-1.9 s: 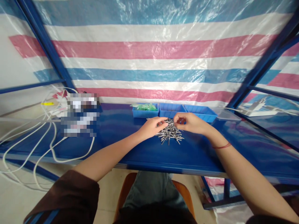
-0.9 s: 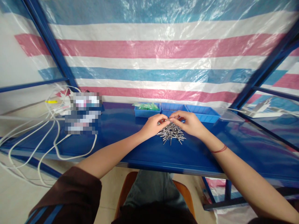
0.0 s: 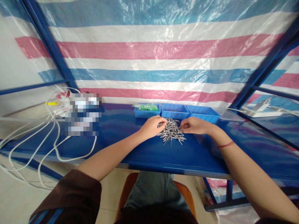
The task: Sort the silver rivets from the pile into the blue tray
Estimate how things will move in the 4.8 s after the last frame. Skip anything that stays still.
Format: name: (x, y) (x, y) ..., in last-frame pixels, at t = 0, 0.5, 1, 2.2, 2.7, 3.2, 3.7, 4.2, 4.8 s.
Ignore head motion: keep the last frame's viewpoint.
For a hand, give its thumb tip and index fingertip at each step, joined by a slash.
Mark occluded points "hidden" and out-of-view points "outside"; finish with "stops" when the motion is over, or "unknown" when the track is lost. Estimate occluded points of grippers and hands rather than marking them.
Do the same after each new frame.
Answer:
silver rivet: (181, 128) (176, 120) (169, 121) hidden hidden hidden hidden hidden hidden
silver rivet: hidden hidden hidden hidden (179, 130) (172, 121) (169, 120) (168, 119) (181, 112)
right hand: (181, 132)/(182, 131) (178, 121)/(177, 122) (170, 120)/(170, 118) (181, 121)/(183, 123) (180, 132)/(181, 134) (174, 124)/(175, 125) (169, 121)/(170, 118) (170, 120)/(168, 120) (182, 113)/(180, 113)

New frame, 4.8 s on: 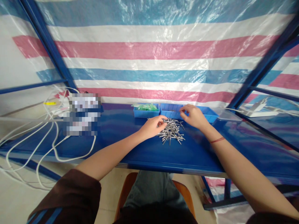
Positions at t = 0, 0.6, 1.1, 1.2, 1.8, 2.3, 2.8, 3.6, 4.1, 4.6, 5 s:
silver rivet: hidden (178, 128) (179, 123) (178, 120) (167, 120) (167, 118) (179, 111) hidden hidden hidden hidden
silver rivet: hidden hidden hidden hidden hidden hidden hidden (173, 120) (167, 120) (168, 118) hidden
right hand: (181, 113)/(179, 113) (180, 130)/(178, 131) (181, 125)/(180, 126) (180, 121)/(178, 122) (168, 119)/(168, 120) (169, 119)/(167, 120) (180, 112)/(178, 111) (177, 120)/(175, 122) (168, 120)/(169, 120) (170, 120)/(167, 120) (179, 107)/(178, 107)

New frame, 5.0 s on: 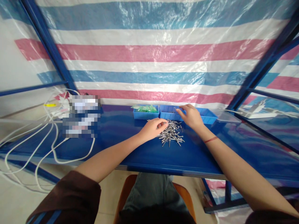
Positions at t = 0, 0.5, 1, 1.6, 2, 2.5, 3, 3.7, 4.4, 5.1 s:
silver rivet: hidden (172, 126) (167, 122) (165, 121) (168, 117) hidden hidden hidden hidden hidden
silver rivet: hidden hidden hidden hidden hidden hidden (179, 128) (168, 121) (169, 117) hidden
left hand: (167, 125)/(168, 124) (166, 126)/(168, 126) (167, 124)/(166, 127) (168, 126)/(166, 127) (167, 122)/(167, 120) (166, 126)/(167, 124) (166, 126)/(167, 125) (167, 122)/(167, 122) (166, 121)/(168, 118) (165, 126)/(168, 124)
right hand: (178, 108)/(178, 108) (174, 127)/(173, 128) (169, 123)/(166, 125) (167, 122)/(165, 122) (171, 116)/(168, 117) (180, 125)/(178, 128) (180, 130)/(180, 131) (167, 122)/(167, 125) (171, 117)/(175, 118) (182, 137)/(183, 138)

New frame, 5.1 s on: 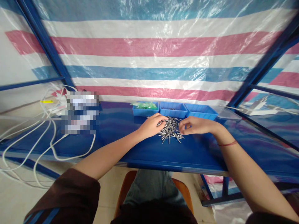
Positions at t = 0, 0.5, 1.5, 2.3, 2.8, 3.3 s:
silver rivet: hidden (179, 124) (167, 117) hidden hidden hidden
left hand: (165, 123)/(168, 121) (165, 124)/(168, 123) (167, 120)/(167, 121) (155, 120)/(160, 119) (163, 121)/(163, 120) (166, 122)/(165, 124)
right hand: (182, 134)/(182, 135) (182, 128)/(180, 127) (170, 117)/(166, 118) (168, 119)/(163, 118) (168, 118)/(165, 119) (165, 118)/(165, 117)

